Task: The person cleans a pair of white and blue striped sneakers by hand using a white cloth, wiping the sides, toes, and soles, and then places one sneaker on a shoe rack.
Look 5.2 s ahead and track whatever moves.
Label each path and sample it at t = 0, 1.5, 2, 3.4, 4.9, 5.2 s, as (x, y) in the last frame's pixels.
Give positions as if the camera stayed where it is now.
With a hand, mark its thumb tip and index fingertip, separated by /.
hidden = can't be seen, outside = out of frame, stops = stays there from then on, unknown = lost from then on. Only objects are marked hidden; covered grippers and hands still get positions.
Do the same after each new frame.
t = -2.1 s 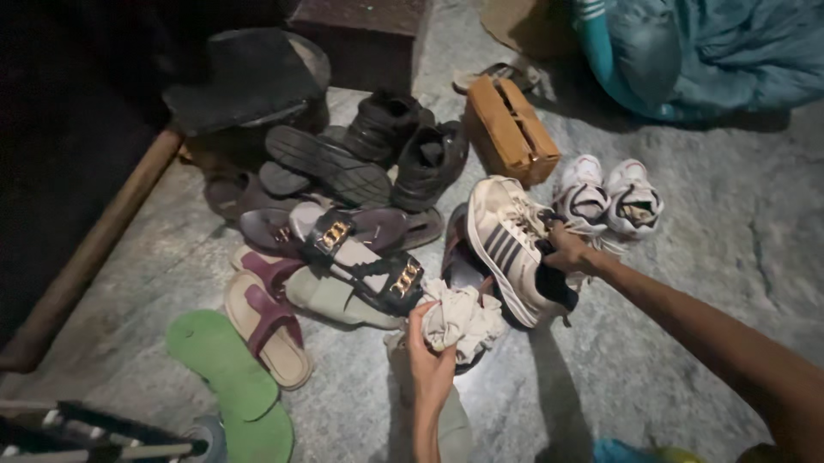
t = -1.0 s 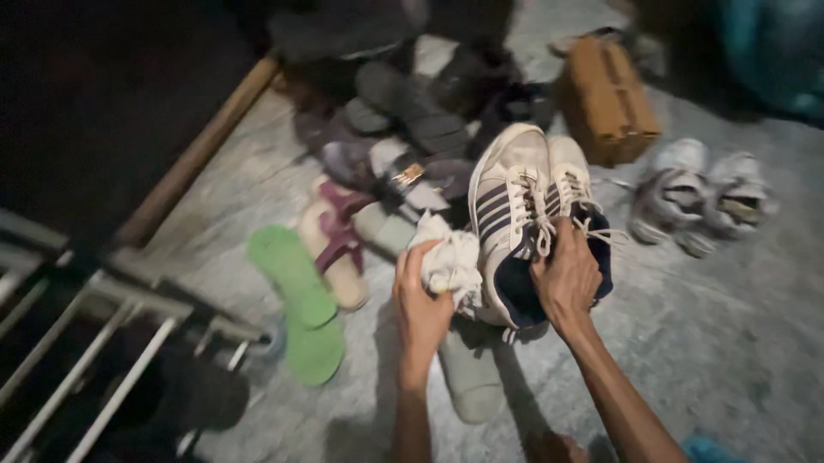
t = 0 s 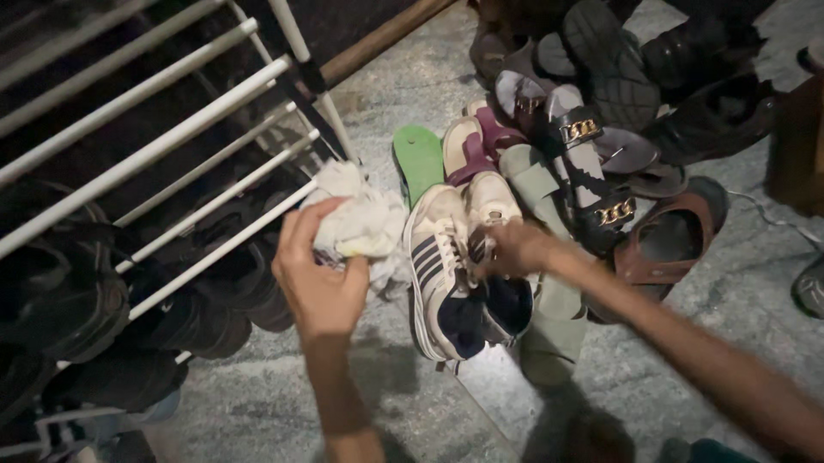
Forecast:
white sneaker with blue stripes: (442, 273) (442, 273) (429, 261) (442, 239) (420, 259) (425, 257)
white cloth: (357, 221) (509, 203) (545, 192) (433, 260) (437, 219) (465, 200)
left hand: (354, 254)/(350, 206) (525, 252)/(517, 248) (427, 275)/(431, 269) (433, 282)/(459, 270) (438, 268)/(438, 260) (435, 276)/(431, 265)
right hand: (479, 275)/(478, 238) (508, 211)/(496, 190) (545, 195)/(535, 171) (439, 285)/(419, 267) (450, 251)/(434, 224) (463, 212)/(469, 182)

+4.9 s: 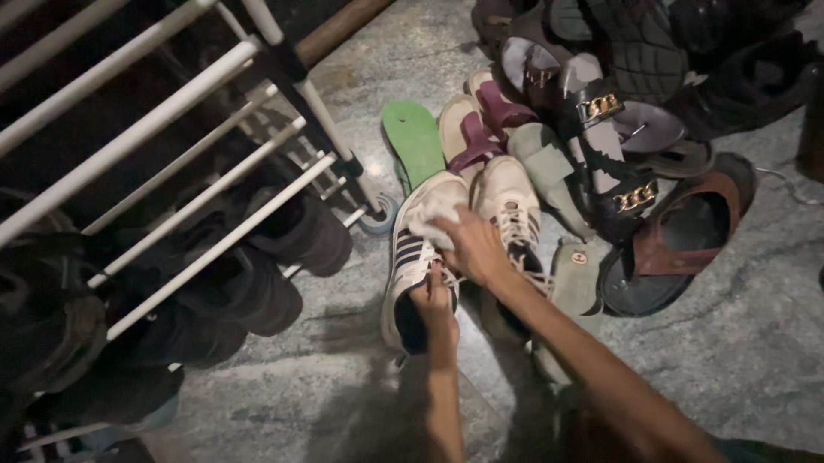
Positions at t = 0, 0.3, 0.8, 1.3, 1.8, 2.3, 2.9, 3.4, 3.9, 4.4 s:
white sneaker with blue stripes: (418, 257) (423, 252) (427, 258) (435, 267) (431, 267) (432, 268) (439, 265) (444, 257) (471, 253) (479, 275)
white cloth: (435, 216) (466, 194) (448, 180) (460, 192) (456, 199) (459, 202) (482, 192) (530, 222) (546, 120) (583, 263)
left hand: (438, 267)/(437, 258) (434, 272)/(429, 261) (437, 271)/(438, 265) (462, 278)/(458, 272) (465, 283)/(459, 270) (461, 283)/(452, 274) (469, 279)/(467, 271) (429, 281)/(440, 275) (427, 273)/(443, 256) (449, 257)/(462, 259)
right hand: (451, 250)/(432, 222) (464, 208)/(470, 175) (442, 194)/(444, 166) (470, 216)/(462, 185) (449, 236)/(436, 200) (453, 221)/(450, 192) (480, 202)/(486, 186) (548, 191)/(537, 189) (537, 136)/(497, 77) (572, 283)/(569, 236)

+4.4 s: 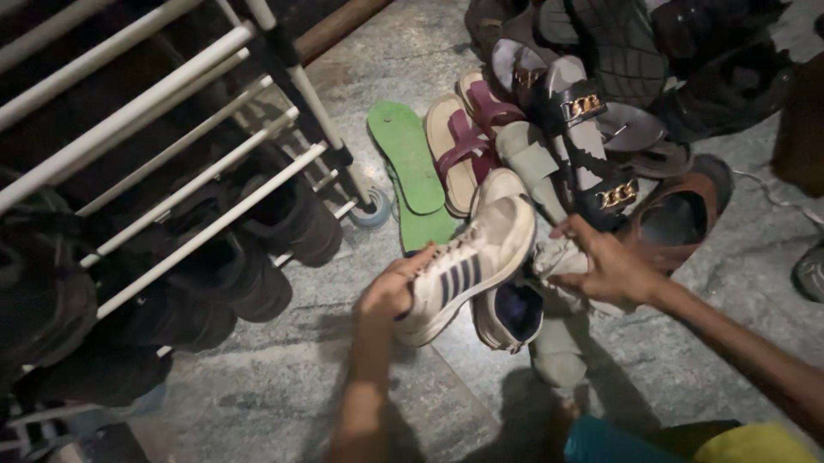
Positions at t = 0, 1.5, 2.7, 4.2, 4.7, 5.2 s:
white sneaker with blue stripes: (461, 273) (379, 293) (364, 300) (367, 309) stops
white cloth: (561, 261) (423, 298) (472, 314) (433, 336) stops
left hand: (432, 255)/(445, 257) (394, 275)/(353, 282) (378, 280)/(342, 279) (394, 317)/(380, 276) (393, 321)/(381, 282) (390, 316)/(379, 286)
right hand: (550, 281)/(549, 235) (434, 313)/(417, 279) (500, 271)/(467, 264) (440, 271)/(448, 274) (443, 317)/(451, 277) (441, 291)/(432, 251)

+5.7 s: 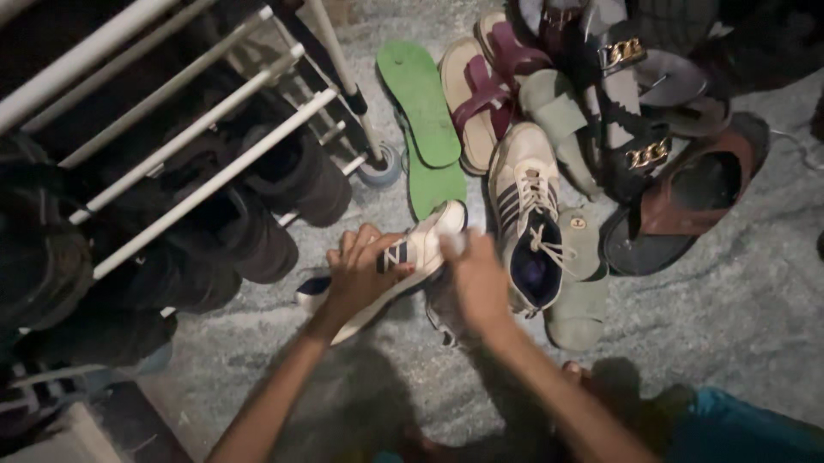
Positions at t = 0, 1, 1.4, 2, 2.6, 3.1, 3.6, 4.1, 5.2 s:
white sneaker with blue stripes: (393, 268) (393, 268) (394, 265) (390, 269) (372, 252) (378, 252) (374, 253) (371, 252) (386, 254)
white cloth: (447, 296) (438, 298) (455, 300) (460, 311) (459, 301) (450, 299) (458, 306) (456, 310) (447, 313)
left hand: (414, 271)/(402, 240) (412, 273)/(400, 239) (411, 273)/(398, 239) (422, 288)/(409, 259) (392, 278)/(402, 258) (402, 277)/(394, 240) (391, 285)/(402, 244) (396, 285)/(404, 244) (401, 278)/(396, 238)
right hand: (454, 260)/(445, 234) (448, 295)/(430, 267) (473, 259)/(455, 225) (485, 260)/(474, 233) (460, 235)/(448, 210) (475, 293)/(463, 263) (450, 237)/(455, 215) (441, 246)/(455, 219) (469, 306)/(475, 271)

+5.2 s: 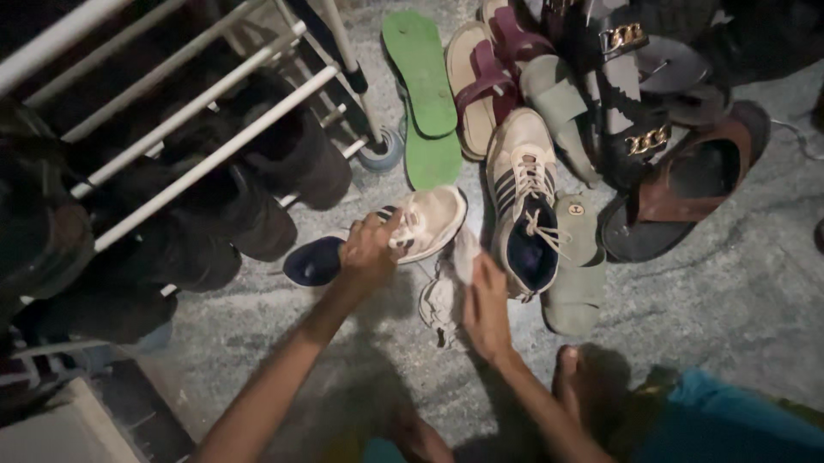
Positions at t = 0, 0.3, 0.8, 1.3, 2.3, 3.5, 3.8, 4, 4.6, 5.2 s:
white sneaker with blue stripes: (386, 234) (412, 247) (406, 236) (409, 242) (408, 242) (410, 232) (412, 230) (409, 229) (405, 230) (409, 220)
left hand: (400, 258)/(397, 218) (426, 241)/(402, 209) (409, 269)/(380, 279) (409, 238)/(401, 235) (413, 232)/(402, 232) (398, 220)/(391, 222) (402, 213)/(398, 233) (402, 223)/(401, 210) (394, 217)/(384, 225) (393, 208)/(397, 229)
right hand: (468, 287)/(474, 252) (502, 259)/(503, 239) (445, 231)/(436, 205) (446, 232)/(430, 194) (449, 199)/(451, 182) (462, 257)/(461, 241) (459, 223)/(441, 187) (456, 248)/(438, 206) (452, 242)/(432, 205) (439, 259)/(424, 230)

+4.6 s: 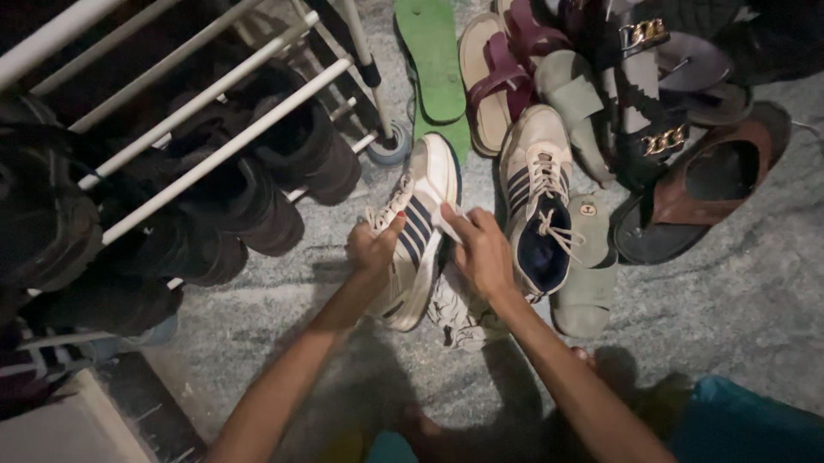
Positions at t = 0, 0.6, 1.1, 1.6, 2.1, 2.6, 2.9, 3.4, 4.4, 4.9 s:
white sneaker with blue stripes: (415, 229) (419, 219) (422, 211) (413, 206) (439, 171) (453, 139) (456, 139) (456, 129) (450, 120) (483, 125)
white cloth: (457, 302) (450, 284) (456, 290) (460, 301) (463, 293) (482, 287) (483, 284) (486, 280) (495, 259) (486, 250)
left hand: (403, 216)/(393, 224) (403, 207)/(407, 229) (410, 208)/(401, 224) (407, 307)/(388, 277) (460, 238)/(440, 201) (487, 181)/(469, 156) (493, 171)/(472, 145) (498, 157)/(483, 163) (471, 142)/(480, 119) (476, 110)/(494, 100)
right hand: (463, 242)/(443, 205) (449, 260)/(435, 230) (461, 267)/(448, 228) (462, 257)/(439, 212) (496, 266)/(495, 220) (522, 212)/(528, 170) (523, 214)/(529, 169) (521, 160)/(536, 132) (486, 123)/(502, 88) (493, 226)/(525, 184)

